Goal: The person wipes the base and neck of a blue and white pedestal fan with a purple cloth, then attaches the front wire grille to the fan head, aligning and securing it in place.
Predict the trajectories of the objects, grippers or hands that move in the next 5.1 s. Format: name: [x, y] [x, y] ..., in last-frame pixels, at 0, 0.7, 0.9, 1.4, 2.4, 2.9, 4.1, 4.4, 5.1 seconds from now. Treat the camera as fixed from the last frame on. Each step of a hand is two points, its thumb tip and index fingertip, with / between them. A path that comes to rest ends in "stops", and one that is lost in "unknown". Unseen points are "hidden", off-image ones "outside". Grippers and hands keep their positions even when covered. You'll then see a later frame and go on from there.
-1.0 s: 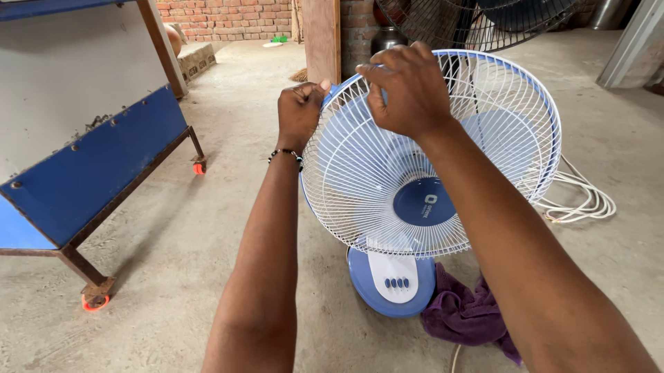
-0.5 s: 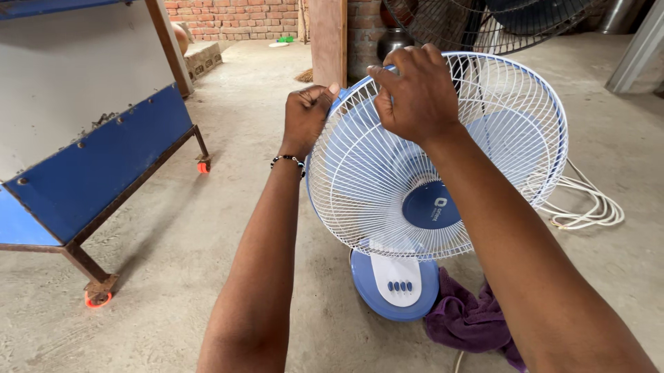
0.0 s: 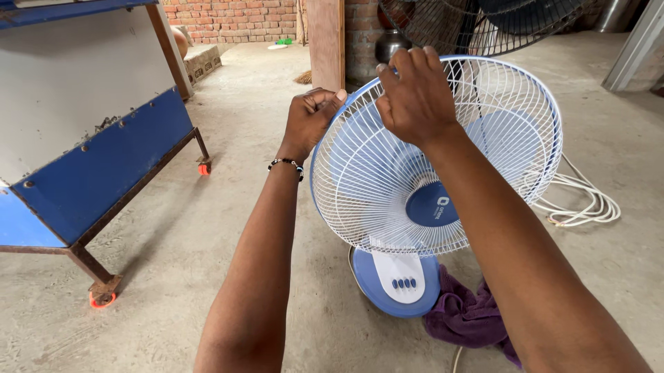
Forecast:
blue and white fan: [427, 183] [431, 182] [426, 183] [433, 183] [426, 179] [420, 183] [417, 181] [417, 181] [455, 159]
left hand: [344, 96]/[346, 107] [336, 114]/[333, 117] [330, 117]/[336, 129] [334, 115]/[339, 136] [307, 155]/[320, 158] [296, 183]/[310, 174] [297, 187]/[314, 176] [292, 175]/[313, 168] [323, 142]/[344, 135]
right hand: [385, 94]/[384, 69] [410, 113]/[412, 73] [496, 78]/[510, 56] [511, 83]/[526, 70] [577, 130]/[546, 150] [579, 166]/[540, 161] [560, 211]/[530, 194] [553, 202]/[526, 183] [625, 185]/[589, 158]

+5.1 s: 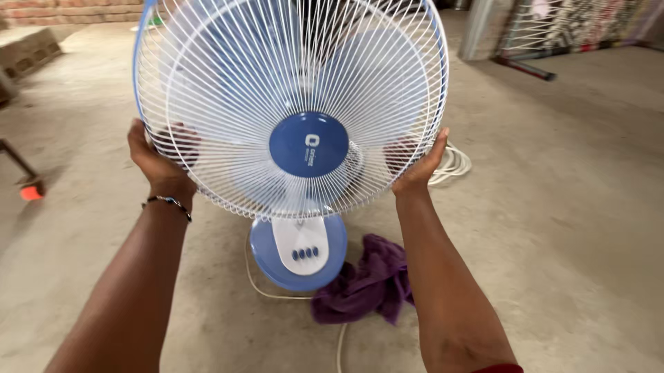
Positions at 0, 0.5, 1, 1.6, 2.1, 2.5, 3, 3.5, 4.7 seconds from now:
blue and white fan: [301, 130] [500, 105] [587, 111] [533, 121] [521, 127] [522, 135] [538, 139] stops
purple cloth: [365, 285] [365, 285] [365, 285] [365, 285] [365, 285] [365, 285] [365, 285] [365, 285] [369, 238]
left hand: [132, 126]/[163, 114] [305, 71]/[333, 64] [401, 92]/[422, 89] [397, 117]/[415, 112] [397, 120]/[412, 115] [400, 138]/[405, 141] [422, 158]/[417, 152] [412, 233]/[392, 197] [376, 171]/[370, 174]
right hand: [446, 135]/[419, 114] outside/[632, 95] outside outside/[649, 157] [643, 197]/[632, 175] [605, 224]/[595, 209] [549, 219]/[539, 226] [458, 207]/[448, 216] [383, 207]/[395, 181]

